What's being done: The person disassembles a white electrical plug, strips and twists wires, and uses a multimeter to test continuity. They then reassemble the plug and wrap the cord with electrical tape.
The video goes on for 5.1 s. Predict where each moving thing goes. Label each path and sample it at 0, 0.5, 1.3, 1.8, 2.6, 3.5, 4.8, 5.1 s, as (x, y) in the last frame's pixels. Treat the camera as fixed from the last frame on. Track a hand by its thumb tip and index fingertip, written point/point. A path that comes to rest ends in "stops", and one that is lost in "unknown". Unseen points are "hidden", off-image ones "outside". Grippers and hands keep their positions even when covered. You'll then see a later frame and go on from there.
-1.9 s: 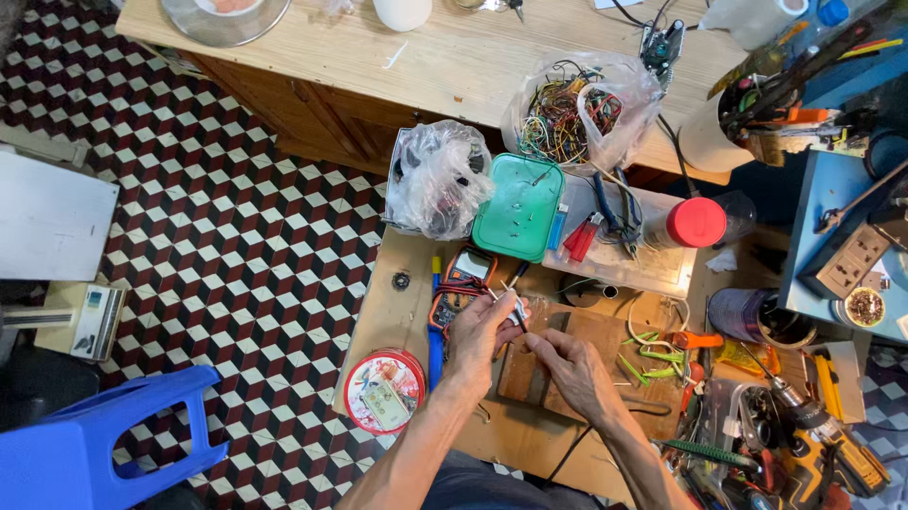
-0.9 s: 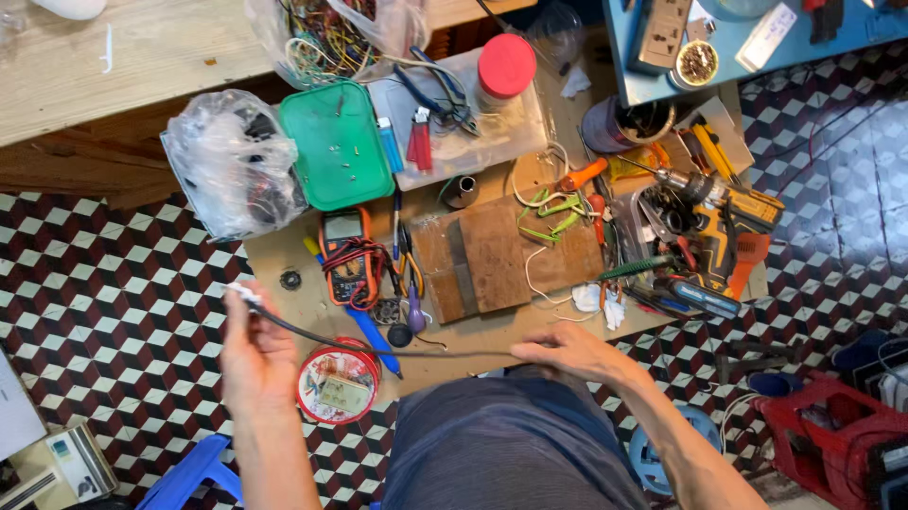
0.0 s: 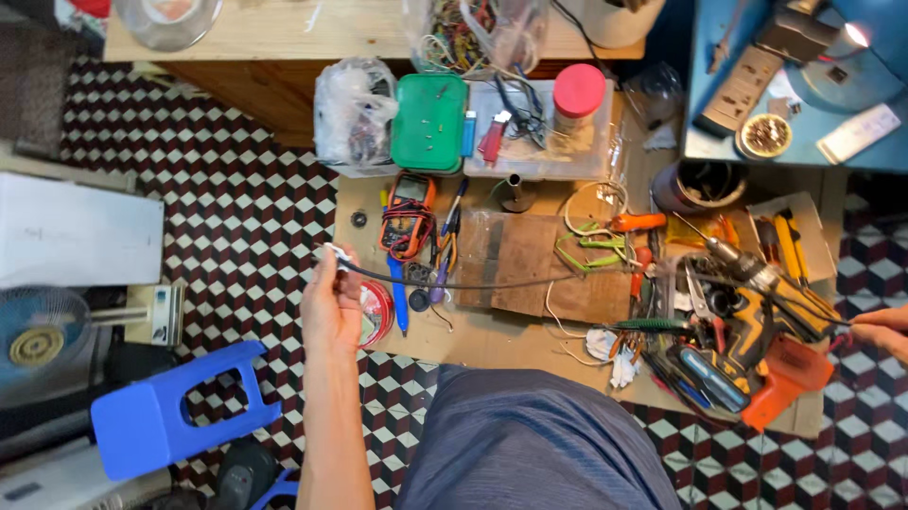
white electrical plug with black cord: (339, 256) (338, 270) (339, 222) (355, 230) (344, 250) (328, 247) (371, 313) (392, 306)
orange multimeter with wrapped leads: (407, 215) (407, 215) (407, 215) (407, 215) (409, 225) (412, 241) stops
brown wooden block: (528, 265) (528, 265) (528, 265) (528, 265) (528, 265) (528, 265) (595, 287) (542, 265)
left hand: (323, 253)/(333, 249) (325, 266)/(334, 261) (328, 213)/(341, 220) (345, 223)/(358, 227) (335, 239)/(345, 244) (320, 237)/(329, 242) (358, 305)/(366, 301) (380, 302)/(390, 299)
right hand: (804, 340)/(808, 333) (605, 257)/(614, 238) (344, 165)/(360, 126) (378, 116)/(382, 114) (422, 238)/(435, 223) (551, 322)/(552, 316) (572, 276)/(621, 245) (512, 271)/(560, 223)

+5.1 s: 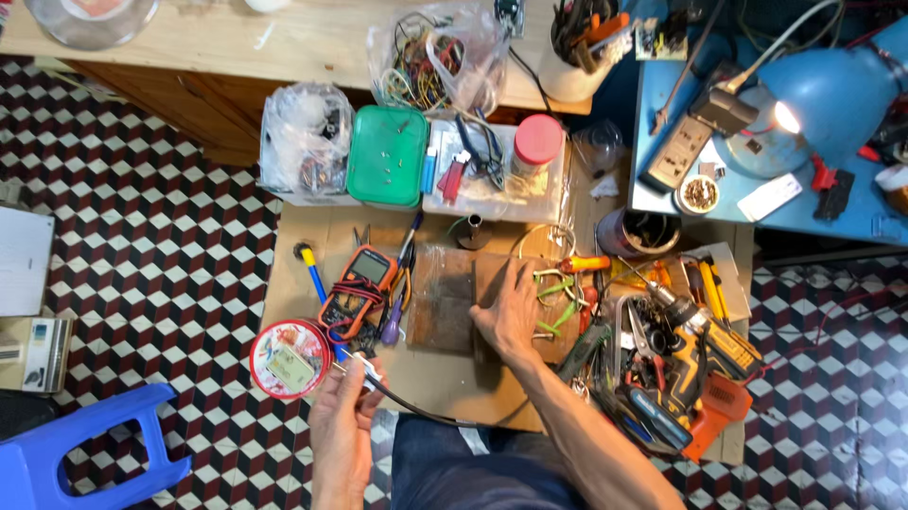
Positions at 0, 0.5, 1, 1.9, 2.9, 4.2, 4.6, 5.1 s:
white electrical plug with black cord: (363, 370) (364, 321) (351, 284) (368, 283) (392, 322) (373, 237) (372, 250) (352, 271)
clear plastic bag of coloured wires: (434, 60) (434, 60) (434, 60) (441, 57) (478, 24) stops
plastic box with green lid: (387, 156) (387, 156) (387, 156) (387, 156) (387, 156) (398, 187) (379, 174) (387, 176)
left hand: (351, 368)/(360, 362) (351, 315)/(361, 312) (341, 274)/(355, 277) (358, 272)/(370, 277) (386, 309)/(393, 313) (365, 226)/(376, 228) (362, 239)/(374, 243) (345, 261)/(357, 266)
right hand: (474, 311)/(516, 262) (477, 196)/(485, 181) (412, 137)/(410, 132) (438, 95)/(433, 45) (452, 43)/(454, 33) (403, 138)/(409, 139) (397, 155)/(398, 152) (387, 175)/(388, 166)

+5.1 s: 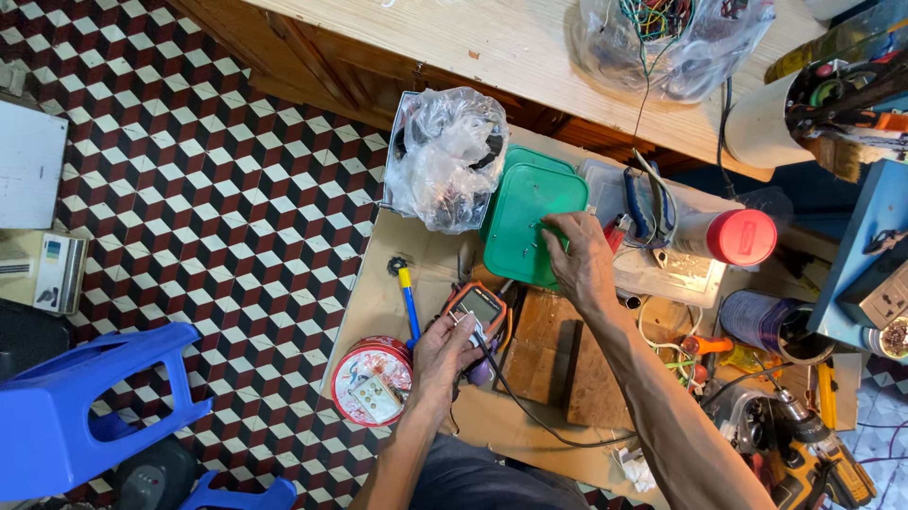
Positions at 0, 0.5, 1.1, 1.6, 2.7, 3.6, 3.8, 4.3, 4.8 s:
white electrical plug with black cord: (471, 327) (465, 338) (464, 347) (476, 359) (521, 419) (541, 419) (539, 454) outside outside
crumpled white tissue: (637, 469) (637, 469) (637, 469) (637, 469) (637, 469) (634, 481) (624, 478) (651, 474) (663, 488)
small metal screw: (535, 227) (535, 227) (543, 227) (600, 309) hidden (611, 381) stops
left hand: (468, 318)/(474, 319) (462, 327)/(470, 327) (461, 336)/(468, 333) (474, 348)/(479, 346) (521, 417)/(518, 409) (539, 413)/(535, 404) (536, 448)/(531, 439) outside outside
right hand: (543, 234)/(546, 221) (550, 213)/(560, 210) (550, 234)/(554, 227) (605, 308)/(611, 311) (610, 380)/(616, 377) outside/(662, 495) (626, 497)/(651, 481) (669, 497)/(658, 489) outside

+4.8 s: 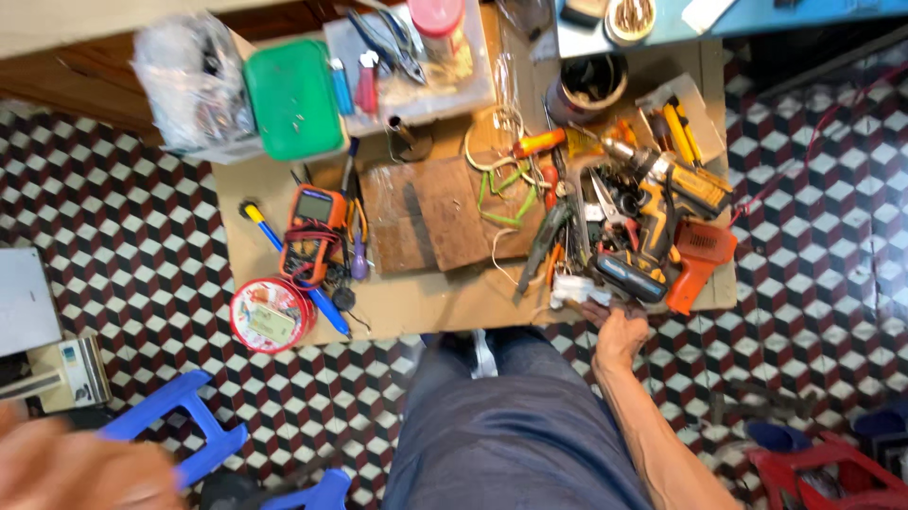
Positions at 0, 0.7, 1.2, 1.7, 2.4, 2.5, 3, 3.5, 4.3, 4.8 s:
white electrical plug with black cord: (71, 388) (55, 439) (40, 479) outside (276, 380) (274, 376) (371, 353) (406, 304) (408, 312) (389, 335)
orange multimeter with wrapped leads: (312, 235) (312, 235) (312, 235) (312, 235) (312, 235) (312, 235) (312, 235) (312, 235) (208, 229) (254, 214)
crumpled white tissue: (577, 290) (547, 292) stops
left hand: (109, 415)/(151, 384) (42, 443)/(58, 424) outside/(37, 458) (33, 478)/(49, 464) (259, 375)/(273, 365) (268, 375)/(285, 363) (364, 354)/(375, 352) (330, 274)/(288, 253) (227, 240)/(201, 221) (283, 231)/(233, 207)
right hand: (613, 297)/(611, 291) (515, 278)/(492, 261) (463, 267)/(451, 264) (607, 300)/(590, 312) (346, 377)/(347, 362) (295, 392)/(298, 384) (382, 363)/(377, 368) (410, 312)/(404, 318) (405, 324)/(400, 320) (386, 345)/(383, 337)

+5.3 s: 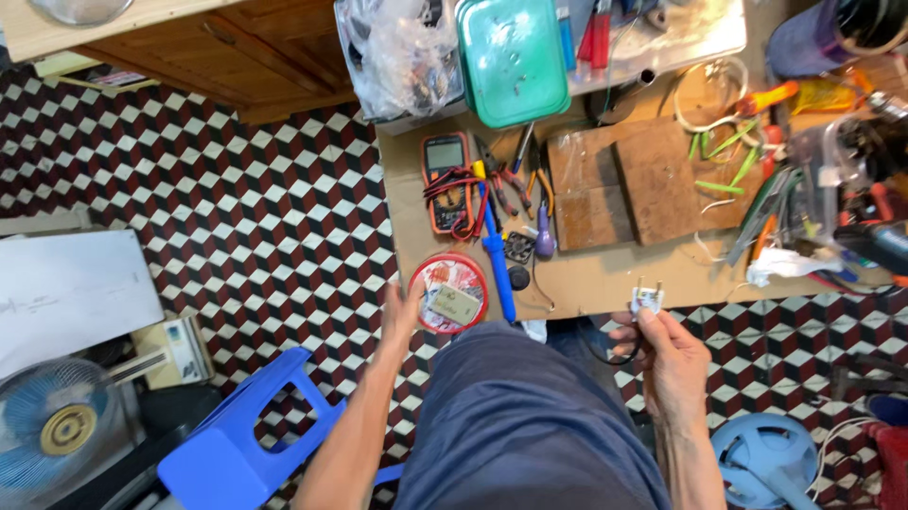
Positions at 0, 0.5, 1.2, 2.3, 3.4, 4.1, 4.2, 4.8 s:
white electrical plug with black cord: (647, 302) (669, 289) (670, 248) (670, 266) (718, 165) (725, 175) (735, 180) (845, 307)
plastic box with green lid: (512, 60) (512, 60) (521, 66) (604, 208) (613, 195) stops
bunch of blue and red lighters: (586, 35) (586, 35) (586, 35) (586, 35) (586, 35) outside outside (797, 237)
left hand: (425, 289)/(406, 274) (455, 221)/(440, 212) (509, 119)/(498, 119) (576, 243)/(566, 247) (567, 58)/(535, 67) (584, 32)/(560, 14) (579, 21)/(553, 22) (811, 241)/(791, 249)
right hand: (648, 315)/(629, 309) (674, 305)/(652, 297) (678, 261)/(654, 259) (676, 276)/(655, 275) (727, 171)/(701, 175) (736, 184)/(704, 185) (750, 195)/(716, 194) (856, 322)/(818, 310)

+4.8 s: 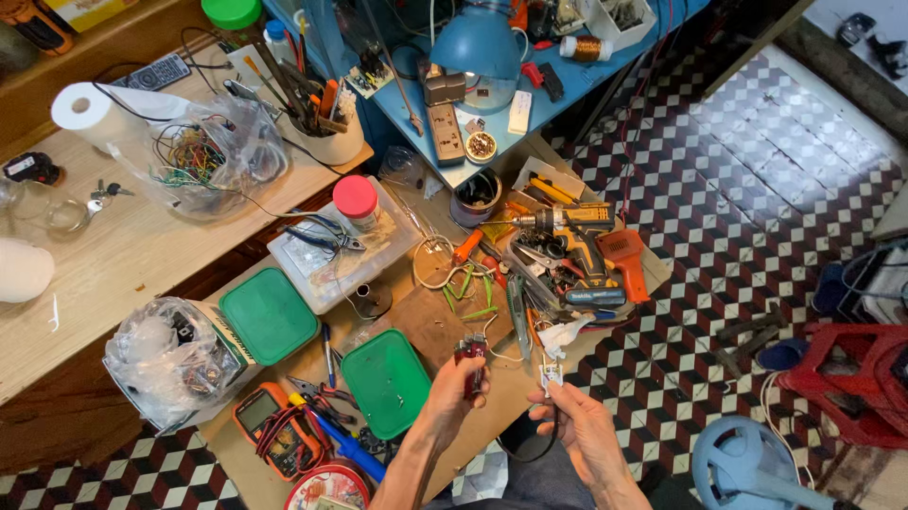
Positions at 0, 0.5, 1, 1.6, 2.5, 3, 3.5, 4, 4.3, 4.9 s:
white electrical plug with black cord: (550, 377) (591, 270) (668, 216) (757, 159) (749, 66) (678, 43) (671, 39) (666, 29) (663, 24) (653, 31)
bunch of blue and red lighters: (471, 363) (583, 301) (603, 195) (680, 197) (663, 52) (599, 2) stops
spool of copper wire: (586, 48) (586, 48) (586, 48) (586, 48) (586, 48) (586, 48) (586, 48) (586, 48) (548, 33) hidden
left hand: (484, 357)/(486, 364) (619, 307)/(607, 302) (633, 183)/(619, 193) (685, 165)/(693, 201) (699, 39)/(668, 55) outside outside outside (567, 4)/outside outside
right hand: (559, 385)/(541, 387) (605, 274)/(586, 279) (677, 217)/(654, 223) (775, 160)/(744, 174) (765, 61)/(739, 81) (695, 37)/(676, 61) (686, 34)/(670, 54) (681, 21)/(665, 45) (677, 17)/(663, 42) (667, 24)/(653, 47)

